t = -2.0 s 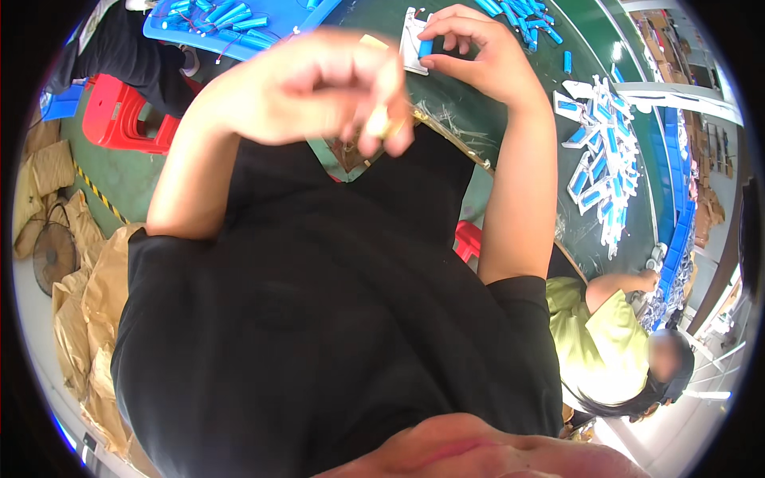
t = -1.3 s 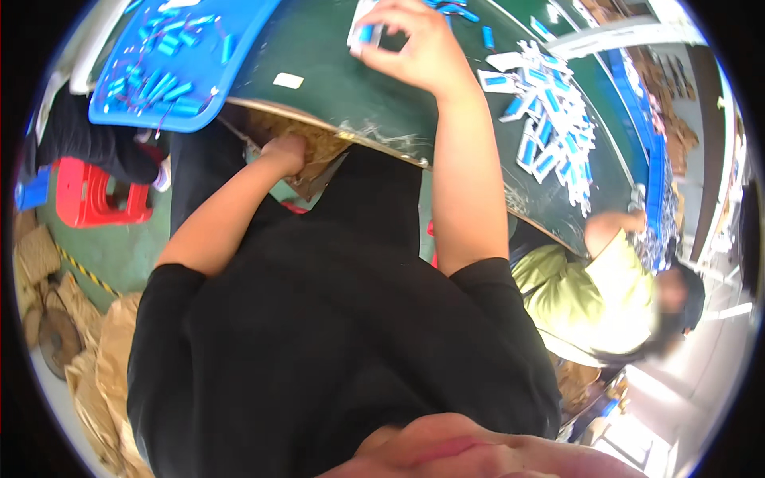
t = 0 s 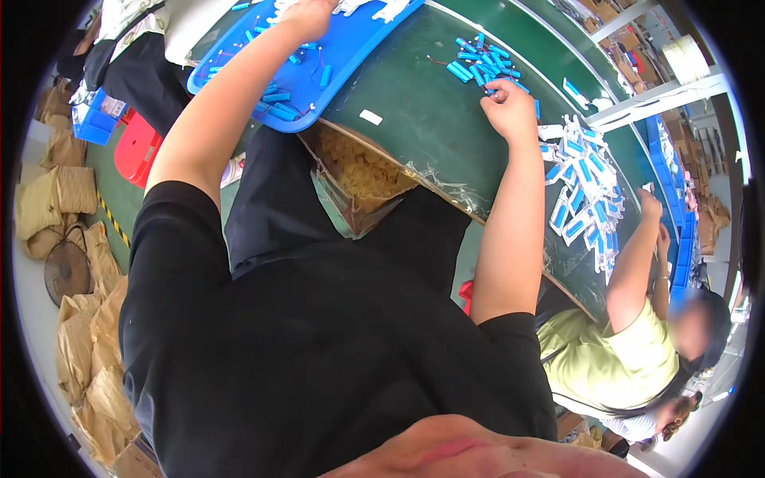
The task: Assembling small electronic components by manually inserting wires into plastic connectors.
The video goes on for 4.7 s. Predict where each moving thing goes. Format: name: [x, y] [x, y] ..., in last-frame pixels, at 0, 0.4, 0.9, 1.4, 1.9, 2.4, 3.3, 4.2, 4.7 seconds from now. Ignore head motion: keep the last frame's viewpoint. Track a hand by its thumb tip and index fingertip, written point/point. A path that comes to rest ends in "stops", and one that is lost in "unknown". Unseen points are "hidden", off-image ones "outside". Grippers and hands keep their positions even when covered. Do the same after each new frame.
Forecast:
white plastic battery holder: hidden hidden [404, 129] [417, 131] [421, 133] [418, 138] [419, 112] [419, 112] [473, 74]
blue battery with wire: hidden hidden [474, 120] [441, 108] [430, 106] [446, 84] [456, 82] [421, 114] [475, 83]
left hand: [325, 17]/[330, 10] [313, 16]/[315, 14] [382, 120]/[397, 113] [397, 141]/[398, 141] [397, 138]/[402, 135] [395, 136]/[398, 132] [420, 96]/[416, 87] [359, 187]/[357, 180] [362, 181]/[361, 176]
right hand: [487, 99]/[490, 87] [503, 75]/[502, 68] [497, 88]/[484, 66] [464, 107]/[460, 92] [438, 123]/[425, 92] [445, 98]/[444, 81] [455, 95]/[453, 78] [430, 135]/[417, 116] [462, 95]/[467, 75]

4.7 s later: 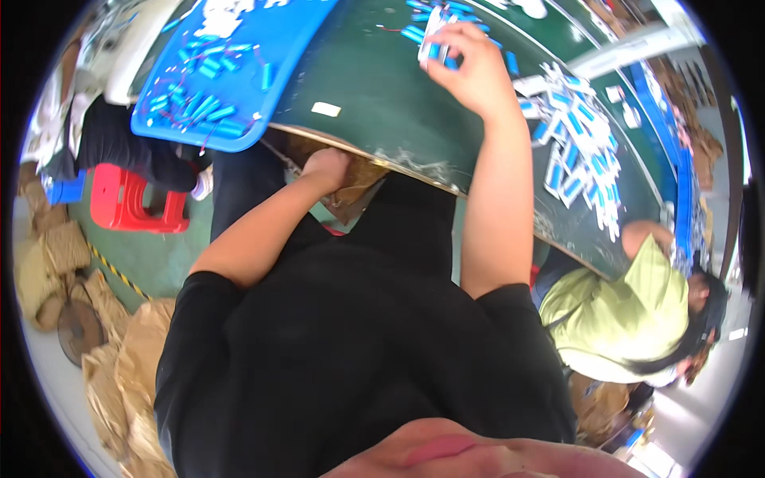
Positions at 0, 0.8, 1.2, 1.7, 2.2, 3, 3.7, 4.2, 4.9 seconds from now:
white plastic battery holder: hidden hidden hidden outside outside [389, 108] [384, 105] [387, 119] [374, 96]
blue battery with wire: hidden [448, 60] [444, 72] [418, 74] [421, 74] [424, 70] [435, 52] [433, 53] [413, 73]
yellow tape backing: hidden hidden hidden hidden hidden [378, 118] hidden hidden [361, 68]
left hand: [338, 170]/[337, 166] [371, 190]/[380, 191] [334, 41]/[351, 32] outside outside [361, 118]/[379, 104] [359, 116]/[376, 109] [367, 115]/[375, 106] [357, 76]/[357, 67]
right hand: [424, 63]/[425, 41] [443, 64]/[452, 55] [438, 63]/[435, 53] [414, 52]/[417, 60] [408, 66]/[414, 61] [426, 85]/[416, 61] [439, 56]/[431, 49] [439, 57]/[430, 49] [418, 86]/[410, 70]

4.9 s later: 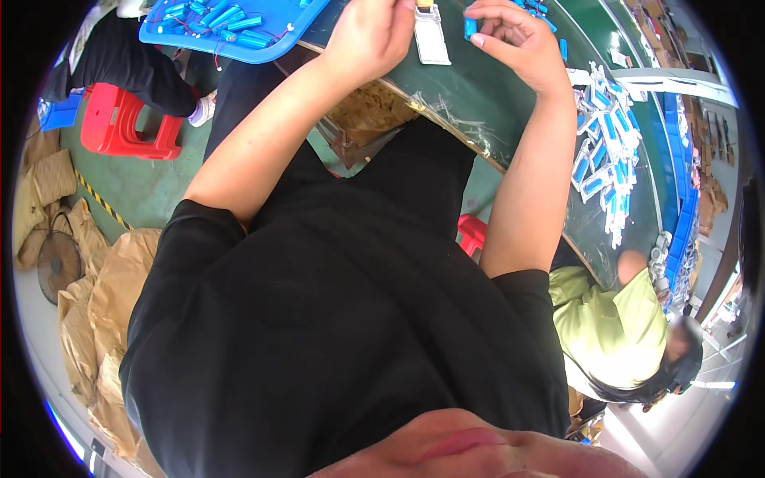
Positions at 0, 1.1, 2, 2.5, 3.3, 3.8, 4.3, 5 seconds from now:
white plastic battery holder: [430, 36] outside hidden hidden hidden hidden hidden hidden
blue battery with wire: [471, 27] [476, 9] hidden hidden hidden hidden hidden hidden
white plastic battery holder: hidden hidden outside outside [422, 34] [428, 38] [429, 55] [428, 55]
blue battery with wire: hidden hidden [516, 23] [544, 12] [468, 6] [481, 3] [455, 8] [461, 15]
left hand: [418, 10]/[420, 1] [388, 129]/[393, 121] outside outside [405, 82]/[422, 62] [413, 58]/[424, 50] [405, 45]/[412, 43] [413, 42]/[418, 33]
right hand: [474, 41]/[469, 23] [472, 27]/[477, 1] [509, 32]/[521, 24] [564, 14]/[566, 15] [480, 16]/outside [480, 13]/[484, 1] [456, 31]/[455, 15] [461, 21]/[457, 6]

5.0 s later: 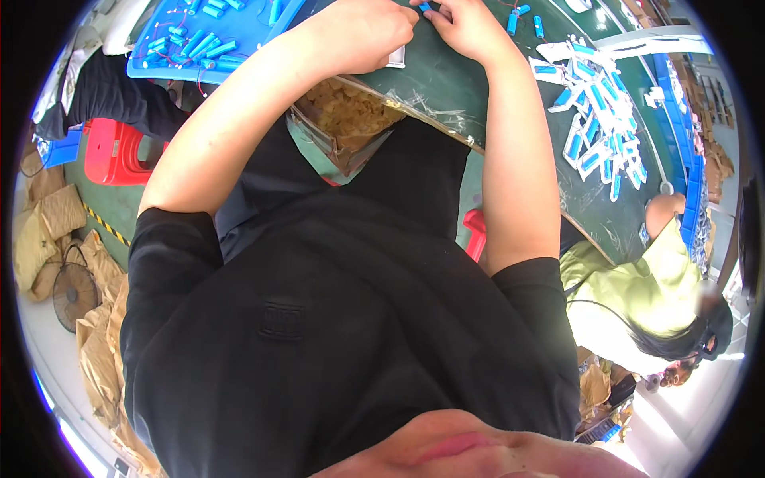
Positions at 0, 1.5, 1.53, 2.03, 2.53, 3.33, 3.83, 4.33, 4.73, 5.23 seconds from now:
white plastic battery holder: [397, 53] [384, 37] [384, 37] [384, 39] [493, 4] hidden hidden hidden hidden hidden
blue battery with wire: [424, 7] [387, 41] [386, 40] [387, 45] [491, 14] hidden hidden hidden hidden hidden
white plastic battery holder: hidden hidden hidden hidden hidden hidden outside outside [358, 12] [386, 58]
blue battery with wire: hidden hidden hidden hidden hidden [521, 12] [494, 1] outside [461, 1] [418, 13]
left hand: [381, 42]/[385, 33] [358, 127]/[358, 122] [357, 127]/[357, 122] [358, 124]/[360, 118] [318, 176]/[310, 172] outside outside outside [320, 15]/[342, 8] [372, 68]/[375, 60]
right hand: [425, 13]/outside [402, 55]/[386, 36] [401, 56]/[385, 38] [400, 71]/[390, 44] [479, 26]/[497, 9] [497, 30]/[513, 23] [505, 9]/outside [499, 3]/outside [502, 4]/outside [420, 28]/[417, 4]

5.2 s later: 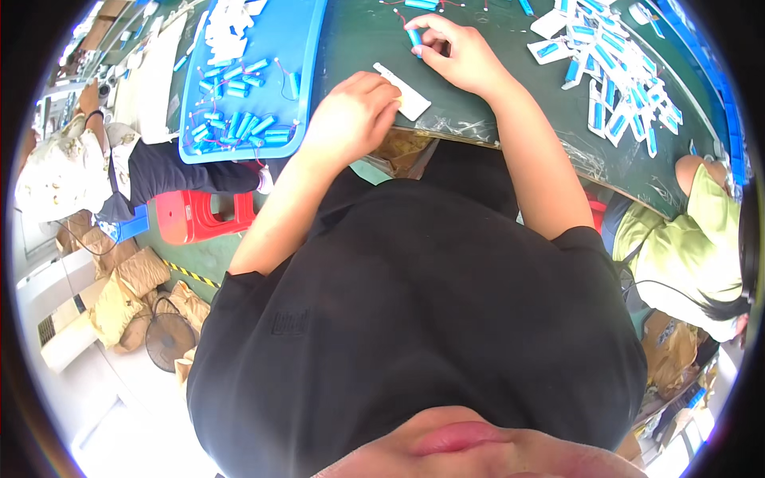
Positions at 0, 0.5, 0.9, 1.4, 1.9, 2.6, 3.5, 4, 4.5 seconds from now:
white plastic battery holder: [404, 93] [406, 86] [410, 92] [412, 85] [410, 85] [404, 85] [402, 85] [608, 38] hidden
blue battery with wire: [415, 38] [425, 49] [422, 57] [430, 64] [426, 64] [433, 65] [405, 93] [615, 45] hidden
left hand: [395, 105]/[395, 98] [394, 101]/[394, 97] [394, 94]/[398, 81] [395, 89]/[395, 82] [396, 90]/[393, 86] [395, 75]/[390, 68] [389, 123]/[387, 108] [389, 145]/[391, 143] [401, 156]/[417, 160]
right hand: [423, 51]/[410, 29] [429, 58]/[419, 38] [428, 66]/[416, 41] [428, 79]/[420, 61] [424, 79]/[416, 59] [433, 82]/[431, 65] [417, 119]/[407, 94] [594, 39]/[611, 29] [428, 13]/[429, 6]

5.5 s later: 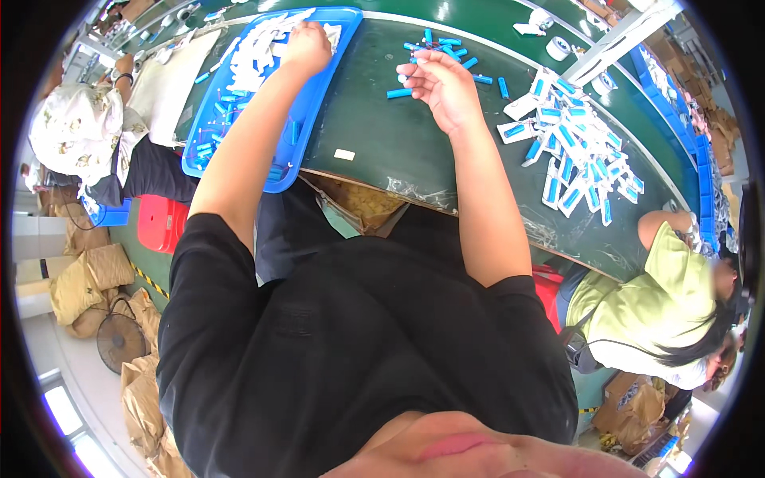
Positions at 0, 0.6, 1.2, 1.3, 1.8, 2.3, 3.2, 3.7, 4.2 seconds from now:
white plastic battery holder: [331, 36] [369, 140] [375, 143] [376, 147] [373, 147] [366, 144] [366, 141] [365, 143] [443, 64]
blue battery with wire: [417, 61] [394, 93] [400, 116] [396, 116] [395, 117] [373, 147] [373, 144] [371, 151] [445, 72]
left hand: [327, 38]/[323, 34] [362, 167]/[367, 155] [360, 150]/[360, 147] [362, 148]/[362, 145] [361, 133]/[362, 120] [359, 229]/[361, 232] [370, 199]/[371, 191] [372, 203]/[368, 197] [384, 194]/[390, 195]
right hand: [423, 62]/[417, 59] [398, 95]/[389, 87] [400, 130]/[396, 104] [396, 131]/[395, 106] [397, 126]/[394, 103] [382, 154]/[371, 136] [379, 154]/[368, 132] [380, 162]/[369, 141] [443, 79]/[451, 63]

